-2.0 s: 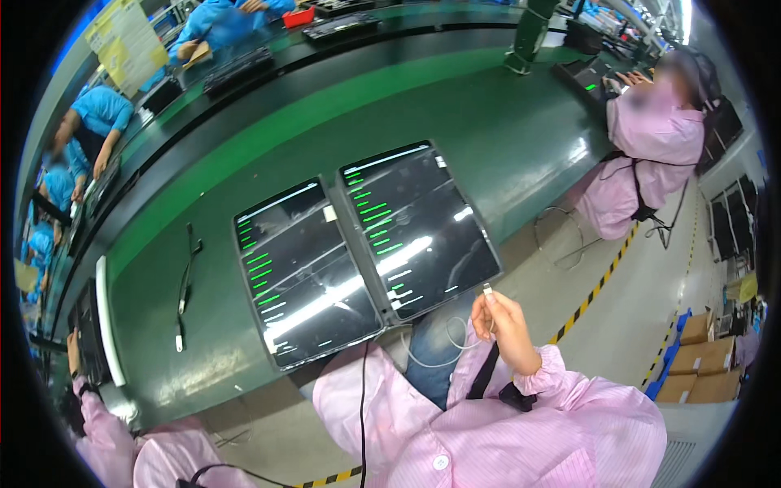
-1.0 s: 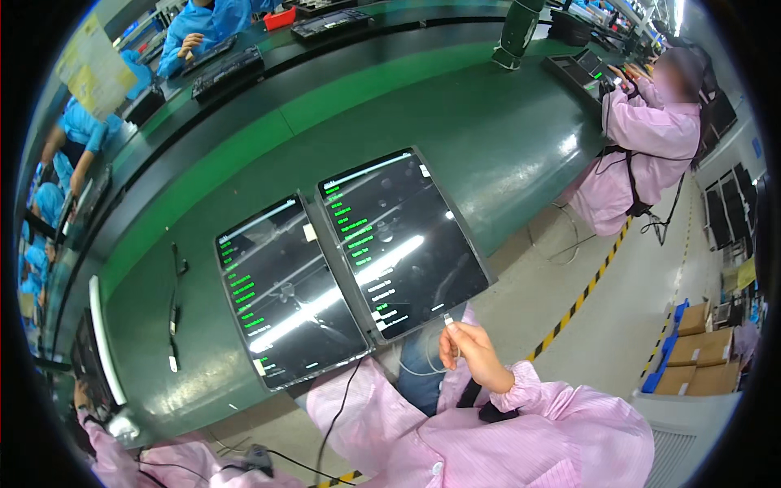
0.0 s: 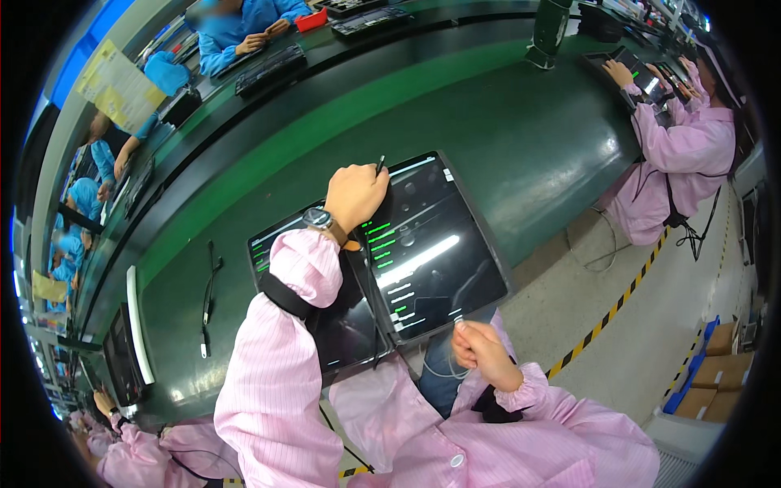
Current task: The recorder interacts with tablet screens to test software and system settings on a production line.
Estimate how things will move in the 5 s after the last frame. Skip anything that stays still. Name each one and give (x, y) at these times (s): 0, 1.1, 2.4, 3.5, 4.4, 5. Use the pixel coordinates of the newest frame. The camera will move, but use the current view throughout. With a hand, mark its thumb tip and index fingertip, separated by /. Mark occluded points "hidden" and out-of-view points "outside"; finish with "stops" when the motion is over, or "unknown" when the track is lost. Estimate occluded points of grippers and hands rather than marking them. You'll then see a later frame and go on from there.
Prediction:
long black cable: (375, 351) (401, 386) (368, 383) stops
left hand: (384, 168)/(371, 185) (255, 279)/(240, 261) (330, 381)/(262, 341) (203, 294)/(217, 284) (241, 238)/(246, 241) (241, 238)/(246, 240)
right hand: (460, 322)/(468, 346) (409, 378)/(406, 392) (458, 321)/(464, 295) (456, 171)/(453, 163) (431, 130)/(433, 133) (430, 131)/(433, 133)

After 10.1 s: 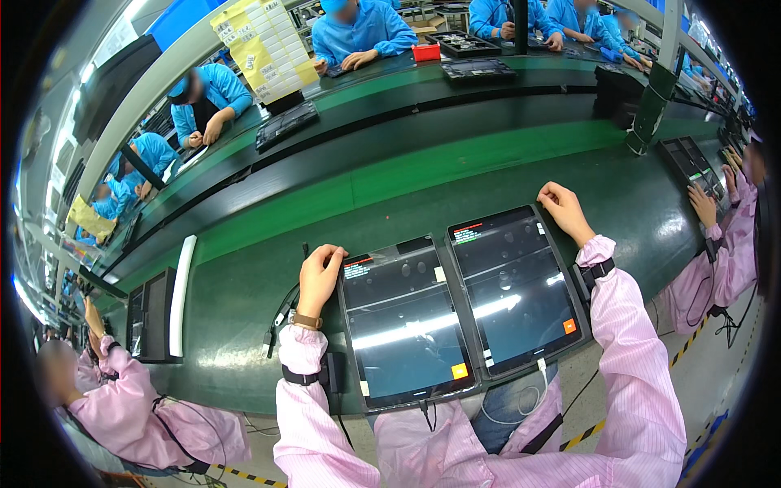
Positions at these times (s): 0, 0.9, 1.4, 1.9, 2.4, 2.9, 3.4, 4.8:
white charging cable: (520, 420) (520, 420) (520, 420) (507, 424) (501, 425) (491, 425) (530, 407) (551, 376)
long black cable: (431, 421) (431, 421) (431, 421) (424, 405) (445, 394) (462, 395) hidden hidden
left hand: (339, 250)/(342, 254) (339, 250)/(342, 254) (309, 256)/(307, 265) (437, 406)/(419, 417) (428, 396)/(420, 416) (461, 451)/(464, 429) (363, 393)/(375, 366) (365, 380)/(358, 345)
right hand: (540, 196)/(542, 198) (540, 196)/(542, 198) (571, 200)/(572, 203) (519, 372)/(539, 376) (527, 367)/(539, 384) (501, 456)/(499, 466) (568, 354)/(551, 353) (618, 325)/(600, 344)

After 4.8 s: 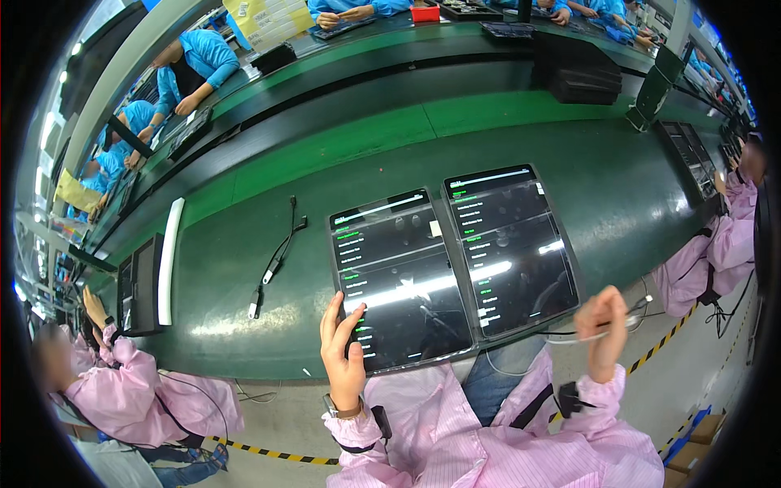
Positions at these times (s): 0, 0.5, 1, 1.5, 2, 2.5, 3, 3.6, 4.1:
white charging cable: (549, 342) (528, 359) (514, 375) stops
short black adapter cable: (266, 276) (287, 251) (320, 279) (281, 293) (499, 360) (531, 330) (510, 340) (504, 346) (494, 341)
short black adapter cable: (288, 239) (290, 233) (298, 267) (266, 289) (486, 375) (317, 329) (485, 186) (487, 193) (504, 189)
left hand: (359, 340)/(351, 303) (293, 269)/(275, 263) (313, 295)/(298, 299) (297, 318)/(293, 327) (492, 397)/(482, 393) (401, 339)/(420, 333) (486, 161)/(461, 172) (487, 161)/(467, 175) (492, 163)/(466, 178)
right hand: (617, 295)/(597, 313) (564, 346)/(570, 350) (539, 357)/(549, 349) (565, 345)/(571, 341) (511, 346)/(495, 361) (568, 328)/(548, 332) (531, 337)/(514, 340) (531, 334)/(512, 340) (526, 331)/(502, 336)

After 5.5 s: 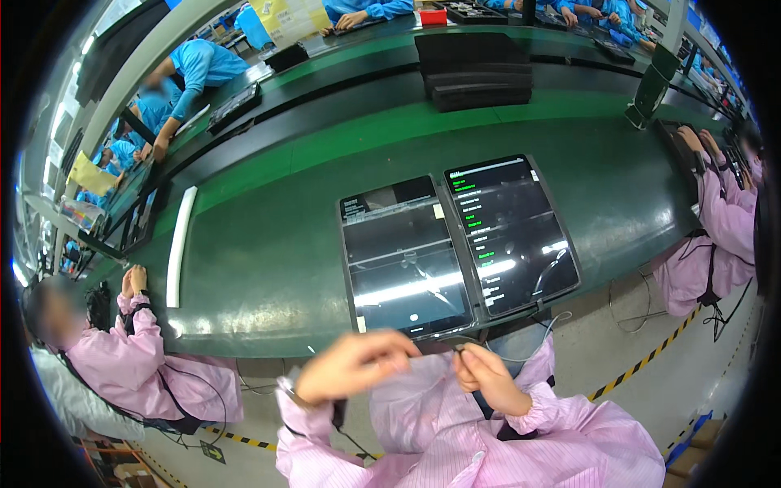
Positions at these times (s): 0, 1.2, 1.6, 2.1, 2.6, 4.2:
short black adapter cable: (439, 351) (423, 366) stops
left hand: (405, 356)/(409, 350) (356, 235)/(332, 200) (364, 338)/(345, 304) (332, 320)/(326, 294) (336, 312)/(337, 290) (340, 314)/(335, 292)
right hand: (463, 355)/(453, 369) (460, 360)/(459, 352) (506, 325)/(518, 304) (595, 248)/(601, 229) (579, 245)/(573, 227) (542, 301)/(536, 282)

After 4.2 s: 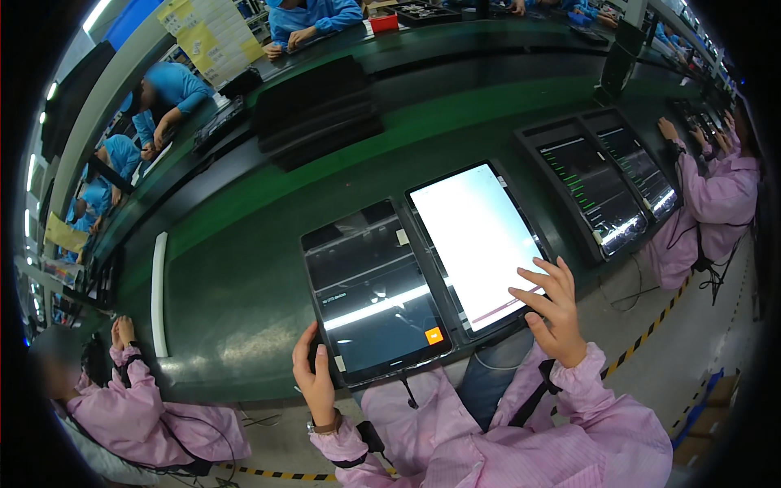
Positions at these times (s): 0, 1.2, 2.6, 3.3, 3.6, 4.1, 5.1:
black tray holding two tablets: (426, 271) (426, 271) (426, 271) (426, 271) (426, 271) (334, 296) (231, 362)
left hand: (321, 347)/(313, 326) (322, 347)/(314, 324) (371, 360)/(319, 320) (410, 331)/(391, 291) (409, 323)/(386, 279) (222, 362)/(227, 341) outside/(310, 471)
right hand: (524, 313)/(516, 293) (532, 260)/(532, 234) (573, 232)/(553, 232) (567, 234)/(551, 234) (565, 236)/(550, 236) (450, 295)/(449, 279) (551, 226)/(554, 208)

